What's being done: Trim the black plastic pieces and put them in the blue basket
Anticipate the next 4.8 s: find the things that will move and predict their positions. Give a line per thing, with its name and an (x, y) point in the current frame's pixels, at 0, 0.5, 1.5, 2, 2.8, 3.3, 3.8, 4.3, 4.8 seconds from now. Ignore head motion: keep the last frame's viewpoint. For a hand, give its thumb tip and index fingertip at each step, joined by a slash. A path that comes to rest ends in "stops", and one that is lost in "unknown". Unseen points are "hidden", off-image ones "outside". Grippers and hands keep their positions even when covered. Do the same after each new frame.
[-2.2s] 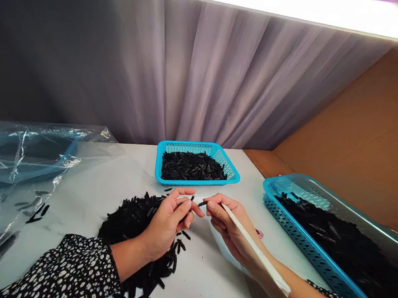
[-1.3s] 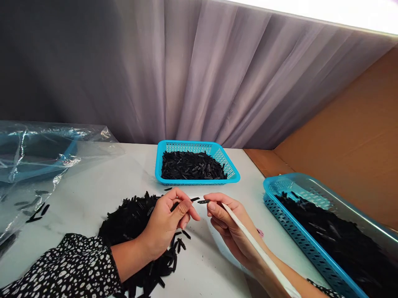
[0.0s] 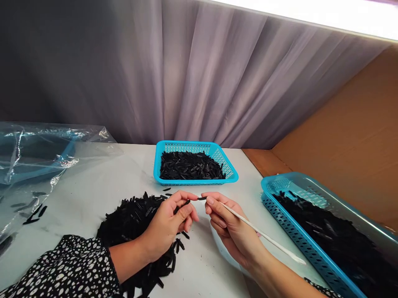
long white-handled trimming blade: (259, 232) (272, 226) (251, 246) (249, 247) (262, 233) (249, 249) (242, 249) (248, 249) (253, 248)
small bunch of black plastic pieces: (204, 199) (216, 216) (201, 201) (200, 203) (213, 221) (200, 206) (215, 212) (213, 213) (201, 208)
left hand: (197, 202)/(196, 201) (191, 195)/(184, 206) (191, 195)/(194, 204) (196, 203)/(198, 204) (194, 202)/(195, 209) (194, 206)/(194, 209) (193, 208)/(194, 213) (193, 207)/(194, 216) (192, 207)/(198, 202)
right hand: (206, 197)/(202, 197) (212, 197)/(210, 206) (203, 201)/(206, 209) (201, 201)/(205, 211) (202, 204)/(207, 217) (202, 205)/(209, 217) (199, 206)/(208, 219) (199, 207)/(209, 220) (202, 204)/(210, 218)

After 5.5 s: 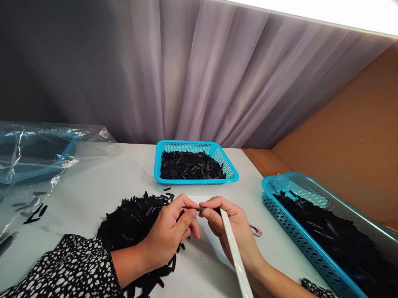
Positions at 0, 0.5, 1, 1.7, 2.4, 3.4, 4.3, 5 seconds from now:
long white-handled trimming blade: (234, 249) (244, 251) (258, 251) (243, 251) (237, 180) (239, 254) (234, 258) (253, 250)
small bunch of black plastic pieces: (216, 211) (202, 211) (202, 208) (201, 211) (211, 166) hidden hidden hidden
single black plastic piece: hidden hidden hidden hidden (196, 206) (197, 210) (200, 213) (198, 207)
left hand: (196, 206)/(196, 214) (196, 209)/(193, 217) (194, 207)/(191, 214) (194, 208)/(194, 216) (191, 200)/(189, 208) (191, 205)/(191, 214) stops
right hand: (200, 210)/(200, 212) (205, 205)/(201, 211) (212, 196)/(205, 216) (201, 207)/(200, 213) (214, 148)/(207, 160) (208, 224)/(210, 232) (211, 219)/(206, 226) (209, 216)/(212, 223)

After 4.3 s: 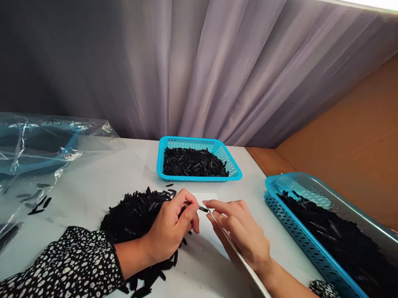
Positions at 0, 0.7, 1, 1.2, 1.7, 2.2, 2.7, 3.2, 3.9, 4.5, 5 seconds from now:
long white-handled trimming blade: (238, 254) (258, 247) (265, 248) (265, 248) (270, 243) (241, 252) (239, 254) (242, 254) (277, 253) (243, 253) (389, 255)
handful of black plastic pieces: (183, 209) (182, 209) (185, 206) (185, 205) (182, 206) (181, 211) (181, 212) (182, 213) (182, 212) (185, 205) (187, 199)
single black plastic piece: (203, 209) (202, 203) (200, 202) (199, 203) (198, 204) (200, 208) (200, 208) (201, 208) (201, 209) (211, 198) hidden
left hand: (198, 201)/(195, 212) (199, 202)/(195, 210) (203, 200)/(203, 209) (200, 197)/(204, 206) (196, 196)/(194, 212) (196, 202)/(196, 217) (198, 204)/(198, 219) (198, 207)/(198, 223) (197, 206)/(198, 218) (195, 194)/(200, 208) (196, 196)/(194, 201)
right hand: (214, 215)/(209, 222) (213, 213)/(215, 220) (206, 208)/(209, 215) (203, 209)/(205, 215) (214, 210)/(214, 216) (211, 220)/(211, 230) (209, 222)/(206, 227) (214, 218)/(207, 223) (223, 204)/(210, 220) (219, 202)/(211, 199) (304, 184)/(292, 201)

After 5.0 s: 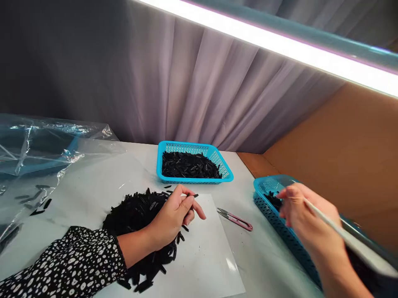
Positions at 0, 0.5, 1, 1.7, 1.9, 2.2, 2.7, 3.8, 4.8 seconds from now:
long white-handled trimming blade: (345, 236) (213, 228) (224, 231) (254, 225) (248, 229) (223, 233) (223, 232) (247, 226) (231, 236)
handful of black plastic pieces: (187, 197) (184, 196) (186, 191) (182, 197) (181, 197) (181, 197) (181, 197) (181, 199) (185, 207)
left hand: (195, 194)/(193, 199) (196, 192)/(192, 199) (188, 185)/(196, 185) (199, 190)/(191, 196) (199, 191)/(189, 196) (198, 189)/(189, 200) (199, 192)/(191, 199) (193, 189)/(192, 189) (196, 196)/(198, 197)
right hand: (284, 182)/(276, 198) (196, 196)/(193, 195) (202, 197)/(200, 196) (209, 188)/(206, 191) (205, 190)/(201, 189) (196, 202)/(193, 193) (199, 199)/(196, 195) (210, 195)/(206, 188) (203, 208)/(199, 215)

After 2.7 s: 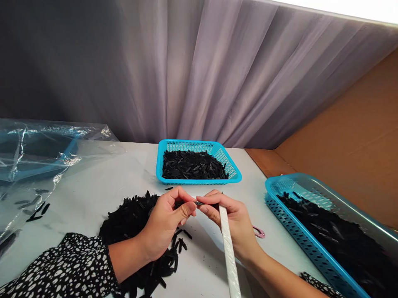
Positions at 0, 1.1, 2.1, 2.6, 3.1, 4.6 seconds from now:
long white-handled trimming blade: (228, 248) (258, 243) (237, 258) (242, 273) (256, 249) (250, 246)
handful of black plastic pieces: (179, 204) (179, 206) (183, 216) (183, 218) (181, 212) (182, 213)
left hand: (199, 199)/(191, 205) (192, 195)/(192, 194) (196, 204)/(198, 204) (198, 209)/(197, 208) (192, 203)/(193, 200) (194, 204)/(193, 202)
right hand: (200, 206)/(196, 201) (212, 202)/(207, 195) (202, 220)/(198, 228) (208, 225)/(196, 231) (207, 211)/(205, 217) (212, 211)/(209, 215)

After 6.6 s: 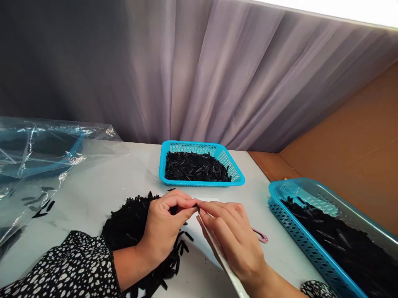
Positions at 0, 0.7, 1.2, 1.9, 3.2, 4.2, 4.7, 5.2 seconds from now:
long white-handled trimming blade: (223, 259) (247, 251) (235, 256) (259, 245) (261, 236) (259, 247) (281, 242) (270, 245)
handful of black plastic pieces: (175, 209) (176, 207) (176, 209) (177, 206) (186, 204) (191, 201) (193, 202) (189, 207)
left hand: (198, 207)/(197, 208) (199, 203)/(195, 203) (200, 206)/(198, 206) (199, 204)/(195, 205) (201, 199)/(198, 185) (201, 198)/(195, 205) (200, 200)/(194, 203) (200, 202)/(191, 211)
right hand: (205, 220)/(196, 222) (212, 213)/(209, 216) (207, 219)/(201, 219) (220, 198)/(213, 196) (209, 193)/(203, 195) (210, 195)/(212, 208) (215, 194)/(219, 206) (214, 191)/(205, 199)

